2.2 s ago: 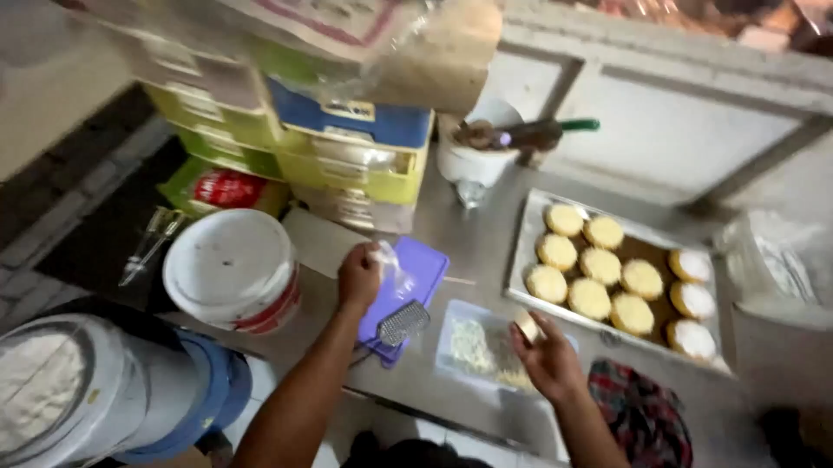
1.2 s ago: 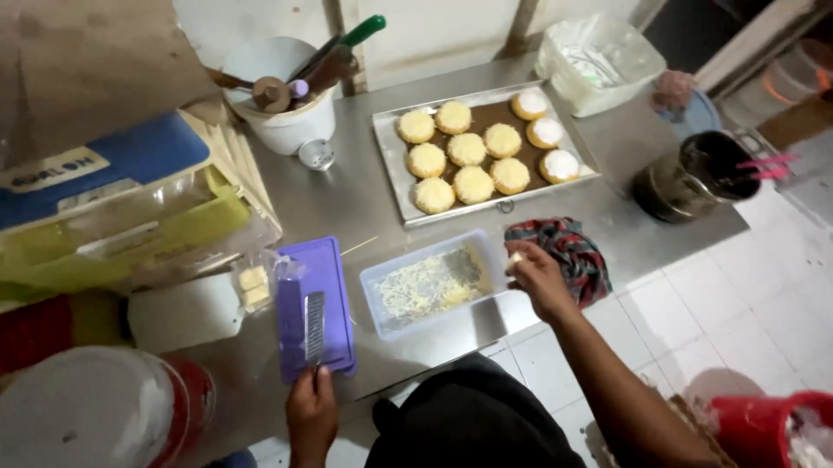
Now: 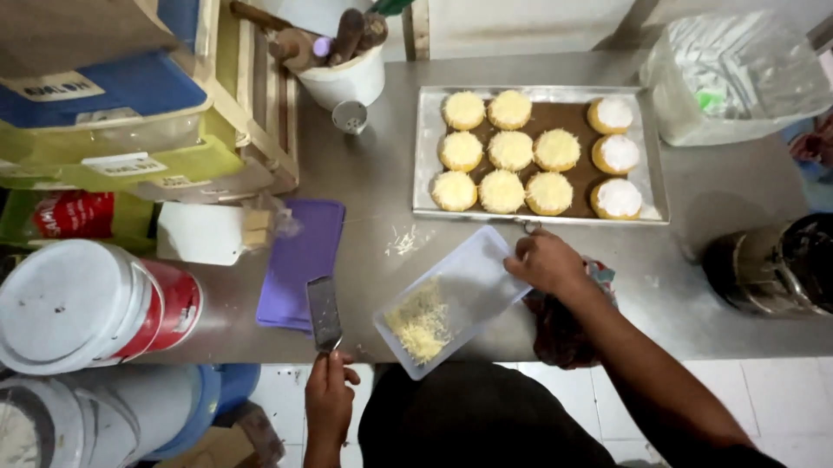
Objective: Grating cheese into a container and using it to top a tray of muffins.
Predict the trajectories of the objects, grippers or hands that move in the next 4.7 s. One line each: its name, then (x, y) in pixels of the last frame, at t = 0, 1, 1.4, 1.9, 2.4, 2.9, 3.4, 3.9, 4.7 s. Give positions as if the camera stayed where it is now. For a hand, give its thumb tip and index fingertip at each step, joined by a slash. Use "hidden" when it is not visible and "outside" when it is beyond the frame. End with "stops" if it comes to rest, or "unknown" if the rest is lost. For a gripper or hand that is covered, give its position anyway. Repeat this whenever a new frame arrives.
metal hand grater: (324, 316) (444, 286) (436, 287) (450, 281) (439, 285) (435, 291) (440, 291) (436, 293) (431, 293)
left hand: (334, 354)/(351, 364) (412, 307)/(409, 318) (410, 301)/(417, 312) (409, 306)/(414, 314) (407, 304)/(417, 310) (405, 310)/(415, 319) stops
right hand: (507, 260)/(516, 259) (433, 303)/(435, 298) (447, 283)/(453, 280) (422, 297)/(438, 292) (444, 284)/(455, 282) (440, 288)/(448, 280) (457, 284)/(461, 275) (458, 281)/(466, 275) (439, 287)/(446, 282)

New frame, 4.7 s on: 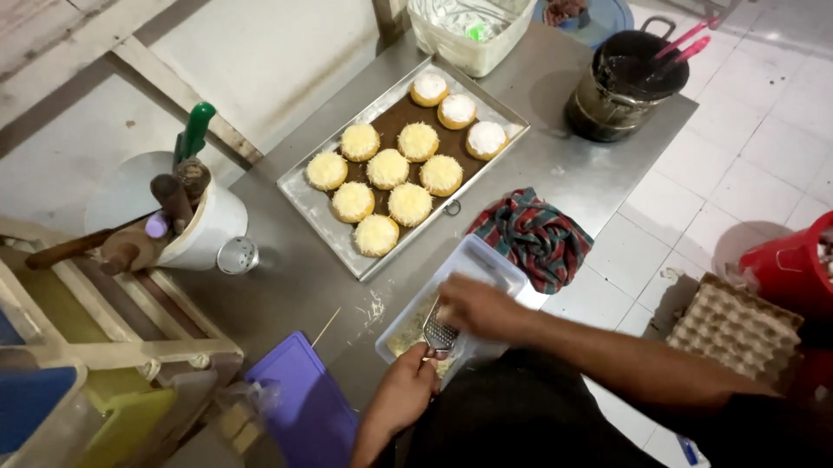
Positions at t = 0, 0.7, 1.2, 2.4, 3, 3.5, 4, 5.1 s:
metal hand grater: (439, 328) (434, 334) (439, 328) (445, 340) (441, 330) (435, 330) (453, 339) (451, 327)
small cheese block: hidden (442, 305) (449, 288) (451, 316) (441, 330) (448, 307) (452, 312) (454, 336)
left hand: (431, 360)/(446, 360) (431, 369)/(432, 366) (430, 364)/(433, 366) (436, 379)/(446, 375) (431, 372)/(443, 372) (423, 375)/(431, 381) (442, 374)/(458, 366) (437, 374)/(456, 355)
right hand: (442, 317)/(443, 309) (437, 331)/(436, 316) (460, 297)/(445, 278) (447, 327)/(457, 317) (441, 336)/(433, 323) (448, 320)/(451, 309) (460, 323)/(451, 311) (444, 355)/(451, 326)

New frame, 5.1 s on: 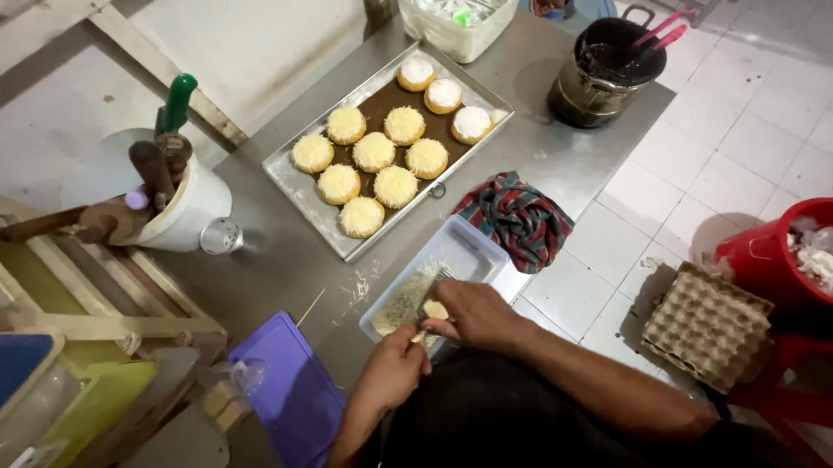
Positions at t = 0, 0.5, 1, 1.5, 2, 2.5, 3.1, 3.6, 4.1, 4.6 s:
metal hand grater: (432, 302) (433, 289) (429, 310) (425, 309) (426, 305) (420, 317) (385, 296) (425, 311) (427, 281) (432, 305)
small cheese block: (435, 309) (430, 319) hidden hidden hidden hidden (454, 238) (438, 274) (421, 310) (449, 259)
left hand: (418, 347)/(437, 329) (421, 340)/(430, 349) (418, 345)/(427, 348) (415, 344)/(428, 334) (413, 346)/(426, 345) (414, 344)/(419, 357) (373, 339)/(375, 318) (417, 343)/(426, 349) (413, 339)/(429, 331) (418, 348)/(428, 353)
right hand: (425, 327)/(432, 301) (418, 324)/(430, 309) (434, 285)/(445, 278) (425, 289)/(425, 267) (431, 264)/(448, 259) (412, 306)/(425, 291) (445, 237)/(451, 231) (417, 293)/(424, 285) (406, 315)/(427, 303) (437, 264)/(449, 250)

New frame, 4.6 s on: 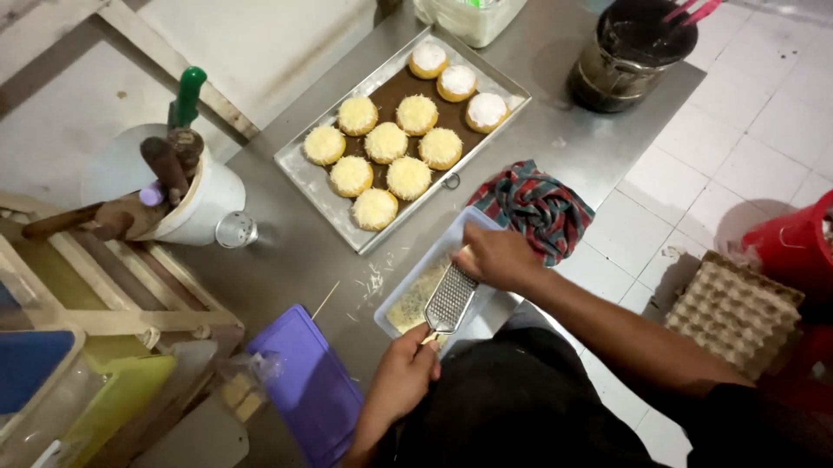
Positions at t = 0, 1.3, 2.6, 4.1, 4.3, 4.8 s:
metal hand grater: (449, 299) (441, 308) (432, 296) (429, 299) (433, 303) (433, 307)
small cheese block: (466, 252) hidden hidden (482, 226) (442, 280) (462, 259)
clear rectangular cheese container: (444, 278) (444, 278) (444, 278) (448, 290) stops
left hand: (435, 343)/(445, 348) (438, 348)/(444, 356) (429, 339)/(441, 335) (416, 345)/(430, 332) (423, 336)/(437, 321) (415, 355)/(428, 352)
right hand: (453, 257)/(465, 243) (435, 279)/(446, 269) (434, 268)/(445, 246) (469, 225)/(477, 222) (434, 281)/(446, 268) (450, 263)/(453, 256)

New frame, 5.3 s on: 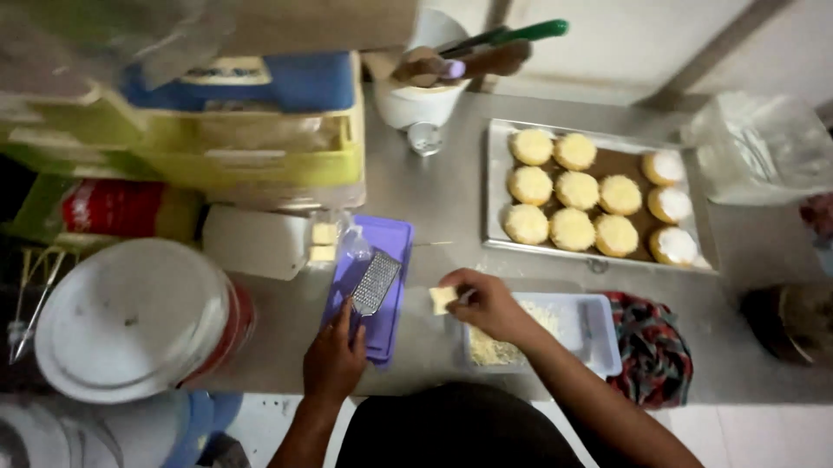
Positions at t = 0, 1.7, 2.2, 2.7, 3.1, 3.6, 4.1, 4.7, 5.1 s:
metal hand grater: (372, 286) hidden hidden (357, 299) stops
small cheese block: (442, 299) hidden (365, 287) stops
frosted muffin: (664, 166) (664, 166) (664, 166) (654, 158) (663, 149) (686, 244) (712, 294) (501, 341) (500, 354)
red and green plaid cloth: (647, 351) (669, 329) stops
right hand: (449, 307)/(443, 288) (674, 338)/(669, 337) (696, 188)/(705, 159) (640, 168)/(660, 143) (658, 155)/(653, 134) (727, 238)/(664, 227) (749, 303)/(699, 278) (526, 361)/(513, 344) (528, 363)/(490, 351)

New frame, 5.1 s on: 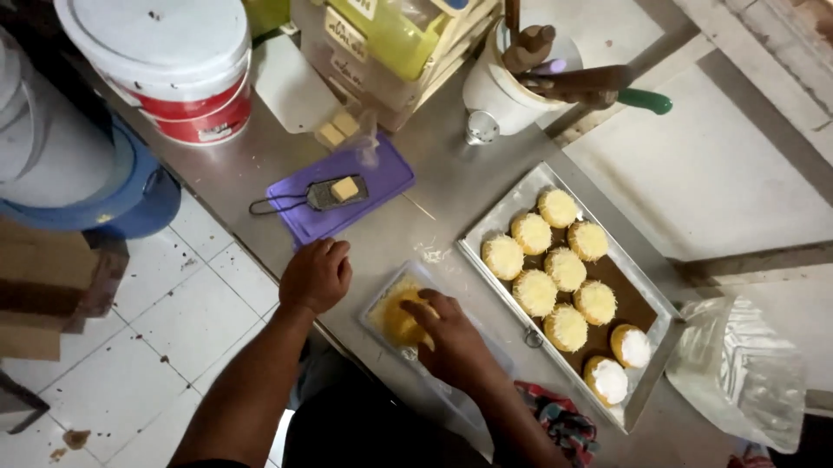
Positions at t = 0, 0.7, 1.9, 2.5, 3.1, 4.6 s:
frosted muffin: (405, 317) (413, 320) (413, 283) (412, 287) (427, 316) (445, 301)
left hand: (345, 260)/(347, 249) (346, 260)/(356, 242) (392, 230)/(424, 265) (385, 241)/(419, 267) (420, 270)/(441, 297) (439, 269)/(456, 293)
right hand: (421, 345)/(400, 306) (424, 344)/(402, 307) (439, 351)/(473, 335) (452, 347)/(459, 323) (478, 349)/(478, 317) (437, 320)/(430, 323)

